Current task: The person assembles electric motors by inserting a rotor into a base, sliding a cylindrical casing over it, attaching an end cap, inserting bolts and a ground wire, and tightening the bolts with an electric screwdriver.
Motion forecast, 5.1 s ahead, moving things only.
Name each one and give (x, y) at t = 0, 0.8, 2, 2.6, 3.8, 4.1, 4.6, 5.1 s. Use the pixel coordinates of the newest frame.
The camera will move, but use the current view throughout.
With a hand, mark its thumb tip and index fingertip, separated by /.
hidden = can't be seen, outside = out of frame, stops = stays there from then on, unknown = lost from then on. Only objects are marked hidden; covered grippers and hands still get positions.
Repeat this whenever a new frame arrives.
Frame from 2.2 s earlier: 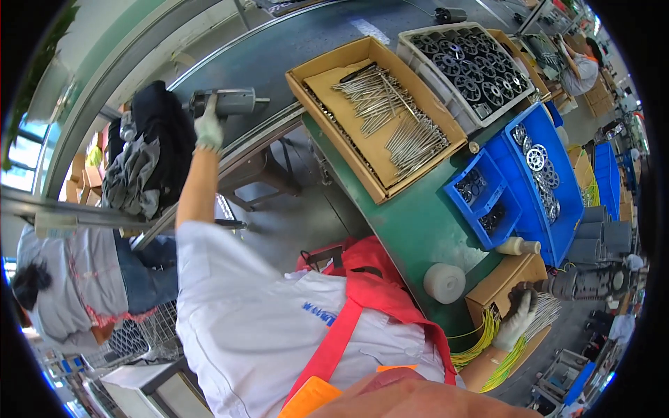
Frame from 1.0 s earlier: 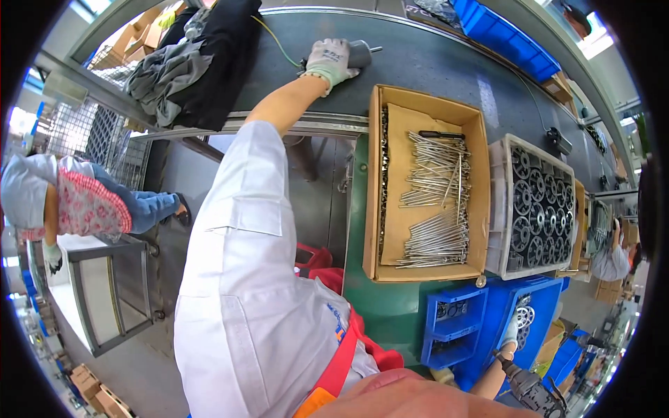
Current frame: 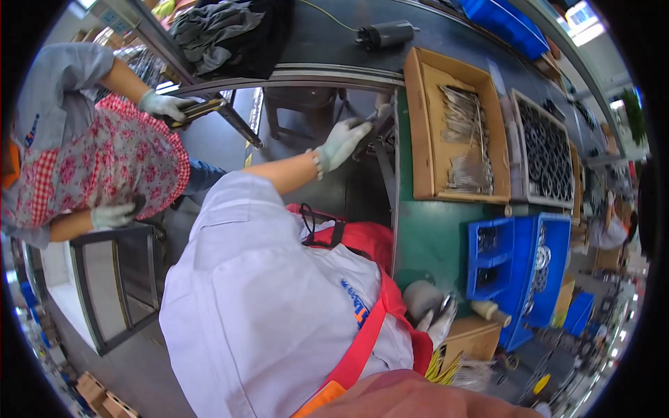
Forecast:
silver spoked motor base: (447, 306) (446, 297) (435, 300) stops
yellow and black utility knife: (197, 111) (293, 84) (442, 221) stops
copper-wound rotor: hidden hidden hidden hidden outside outside (414, 353) (417, 362)
left hand: (374, 127)/(373, 126) (304, 108)/(295, 96) (483, 237)/(484, 235) (427, 286)/(441, 297) (386, 350)/(397, 360) (359, 387)/(364, 390) (404, 363)/(424, 359) (412, 312)/(445, 303)
right hand: (434, 310)/(453, 298) (434, 304)/(452, 296) (413, 348)/(429, 345) (376, 403)/(387, 404) outside outside (380, 364)/(401, 368) (411, 351)/(429, 353)

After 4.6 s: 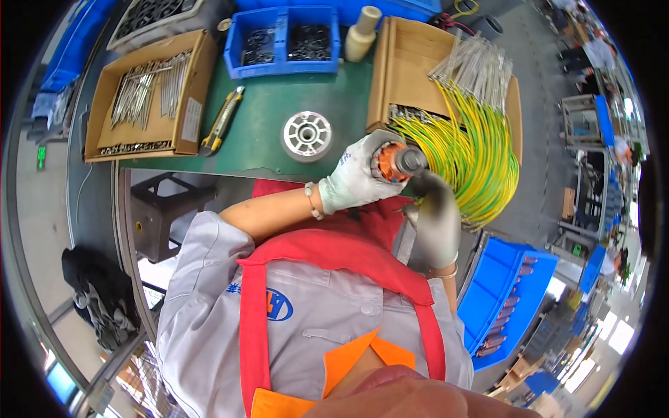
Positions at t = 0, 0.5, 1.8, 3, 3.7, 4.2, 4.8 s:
silver spoked motor base: (307, 134) (307, 134) (306, 146) (323, 128) (323, 128) (323, 128) hidden
copper-wound rotor: (393, 162) (398, 168) (310, 122) (318, 112) (318, 112) (318, 112) hidden
grey cylindrical motor casing: hidden hidden hidden (492, 1) (481, 56) (390, 177) (193, 60)
left hand: (403, 181)/(402, 151) (318, 168)/(309, 121) (319, 169)/(303, 113) (320, 163)/(308, 110) (296, 175)/(292, 153) (391, 208)/(408, 155) (319, 245)/(403, 16)
right hand: (399, 211)/(421, 176) (374, 177)/(379, 154) (313, 119)/(311, 72) outside (507, 57)/(509, 54) (418, 171)/(421, 153) (330, 113)/(346, 47)

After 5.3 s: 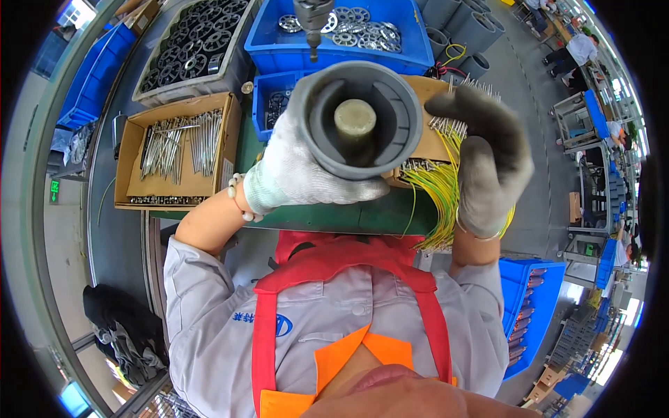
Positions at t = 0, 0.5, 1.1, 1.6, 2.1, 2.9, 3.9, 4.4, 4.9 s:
copper-wound rotor: hidden hidden (365, 189) (363, 181) (363, 182) (355, 162) stops
beige plastic guide sleeve: (354, 122) (353, 153) (370, 92) stops
grey cylindrical motor casing: (358, 121) (348, 173) (356, 187) (355, 184) (356, 185) (347, 174) stops
black spoked end cap: hidden hidden hidden hidden hidden (197, 66) (295, 116) (400, 144) (395, 141)
left hand: (376, 191)/(356, 81) (363, 209)/(362, 151) (353, 212)/(339, 162) (352, 208)/(339, 160) (354, 212)/(336, 162) (207, 76)/(195, 56) (284, 100)/(301, 95) (350, 187)/(348, 138) (357, 196)/(357, 139)
right hand: (426, 152)/(432, 86) (383, 151)/(365, 102) (373, 85)/(380, 63) (354, 202)/(359, 142) (365, 99)/(357, 85) (328, 106)/(321, 99) (360, 187)/(365, 127) (395, 178)/(416, 117) (396, 177)/(409, 113)

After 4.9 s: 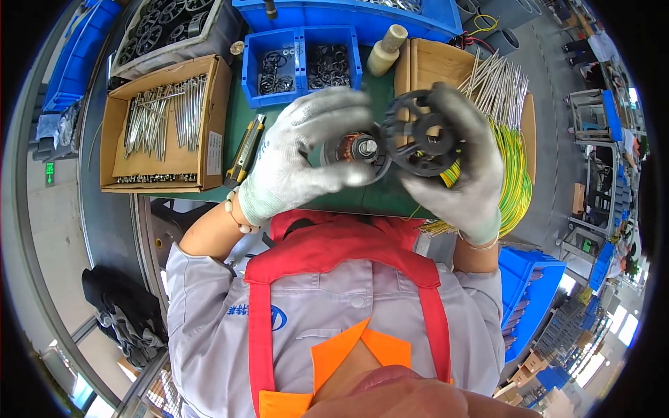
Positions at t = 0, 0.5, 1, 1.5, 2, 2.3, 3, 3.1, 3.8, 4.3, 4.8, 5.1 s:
copper-wound rotor: (356, 148) (356, 148) (356, 148) (356, 148) (356, 148) (356, 148) (356, 148) (356, 148) (385, 155) (380, 158) (381, 157) (376, 151)
grey cylindrical motor casing: (353, 156) (353, 156) (343, 160) (348, 160) (348, 160) (348, 160) (348, 160) (348, 160) (344, 160) (342, 160) stops
black spoked end cap: (422, 133) (357, 154) (362, 152) (364, 150) (364, 150) (364, 150) (364, 150) (364, 150) (372, 155) (362, 157) (363, 154) (365, 149)
long steel bolt: hidden hidden hidden hidden (157, 119) (279, 45) (406, 45) (409, 61) (383, 126) (383, 130) (379, 128) (371, 123)
long steel bolt: hidden hidden hidden hidden hidden (470, 70) (422, 189) (422, 188) (377, 176) (384, 196) (374, 188) (368, 183)
left hand: (362, 186)/(367, 115) (350, 168)/(352, 126) (184, 94)/(178, 86) (142, 90)/(153, 91) (159, 127)/(164, 110) (296, 64)/(303, 39) (364, 114)/(380, 92) (369, 136)/(386, 89) (365, 204)/(386, 114) (360, 206)/(369, 108) (358, 212)/(367, 111) (359, 207)/(363, 106)
right hand: (412, 167)/(440, 93) (360, 188)/(363, 117) (362, 183)/(379, 115) (428, 165)/(452, 94) (462, 92)/(474, 91) (471, 87)/(476, 88) (489, 214)/(487, 192) (486, 211)/(485, 188) (411, 198)/(398, 162) (398, 219)/(384, 179) (382, 212)/(374, 189) (375, 221)/(376, 182)

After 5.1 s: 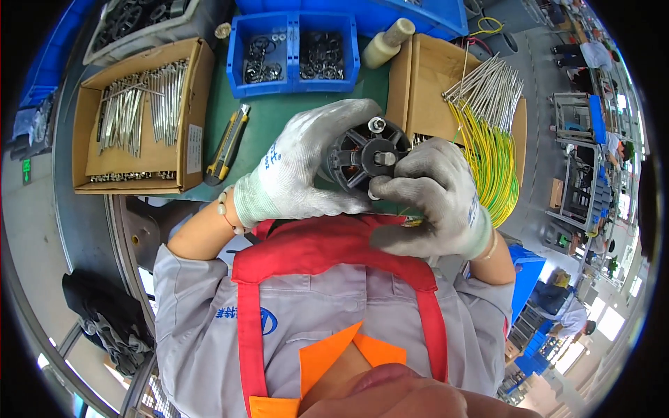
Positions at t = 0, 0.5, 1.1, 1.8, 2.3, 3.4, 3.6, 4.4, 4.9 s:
copper-wound rotor: (384, 159) (380, 152) (376, 140) hidden hidden hidden hidden (384, 140) (397, 140)
grey cylindrical motor casing: (337, 163) hidden hidden hidden (351, 102) (347, 84) (319, 96) hidden hidden
black spoked end cap: (371, 157) (372, 156) (369, 146) (360, 140) (361, 39) (352, 27) (312, 16) (371, 145) (384, 146)
long steel bolt: (376, 125) (373, 121) hidden hidden hidden hidden hidden (375, 109) (387, 110)
long steel bolt: (374, 193) (373, 179) (369, 166) hidden hidden hidden hidden (376, 169) (387, 167)
yellow-green ground wire: hidden (430, 182) (425, 173) (426, 114) (425, 78) (418, 86) (420, 99) (426, 176) (437, 177)
worn black electric screwdriver: outside outside outside (507, 72) hidden (271, 51) (271, 51) (501, 14) (577, 104)
left hand: (358, 214)/(369, 107) (398, 196)/(358, 105) (393, 181)/(360, 96) (388, 171)/(360, 97) (391, 52)/(361, 27) (376, 25)/(362, 16) (324, 39)/(311, 24) (398, 182)/(365, 95) (403, 182)/(376, 93)
right hand: (378, 232)/(385, 195) outside (414, 22)/outside (395, 180)/(446, 44) (397, 110)/(462, 65) (319, 133)/(363, 79) (449, 99)/(477, 47) (468, 1)/(427, 8) (580, 137)/(541, 80)

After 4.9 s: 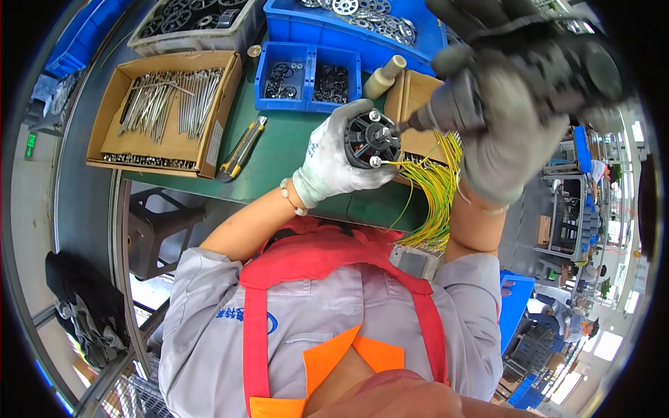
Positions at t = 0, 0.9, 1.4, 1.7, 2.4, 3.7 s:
copper-wound rotor: (382, 134) (368, 130) (361, 137) (356, 130) hidden hidden
black spoked end cap: (372, 140) (360, 137) (354, 141) (351, 138) hidden (238, 92)
long steel bolt: (374, 116) (360, 114) (355, 116) (351, 114) hidden hidden
long steel bolt: (375, 161) (365, 158) (358, 164) (355, 159) hidden hidden
yellow-green ground wire: (416, 167) (407, 162) (403, 161) (400, 160) hidden (310, 80)
worn black electric screwdriver: (512, 84) (483, 66) (390, 34) (390, 56) (378, 67) hidden
left hand: (389, 175)/(366, 103) (379, 173)/(350, 105) (378, 177)/(348, 108) (372, 173)/(346, 103) (364, 170)/(345, 116) (258, 126)/(258, 100)
right hand: (467, 61)/(445, 49) (436, 52)/outside (381, 35)/(349, 15) (437, 1)/outside (366, 138)/(410, 70) (299, 215)/(300, 187)

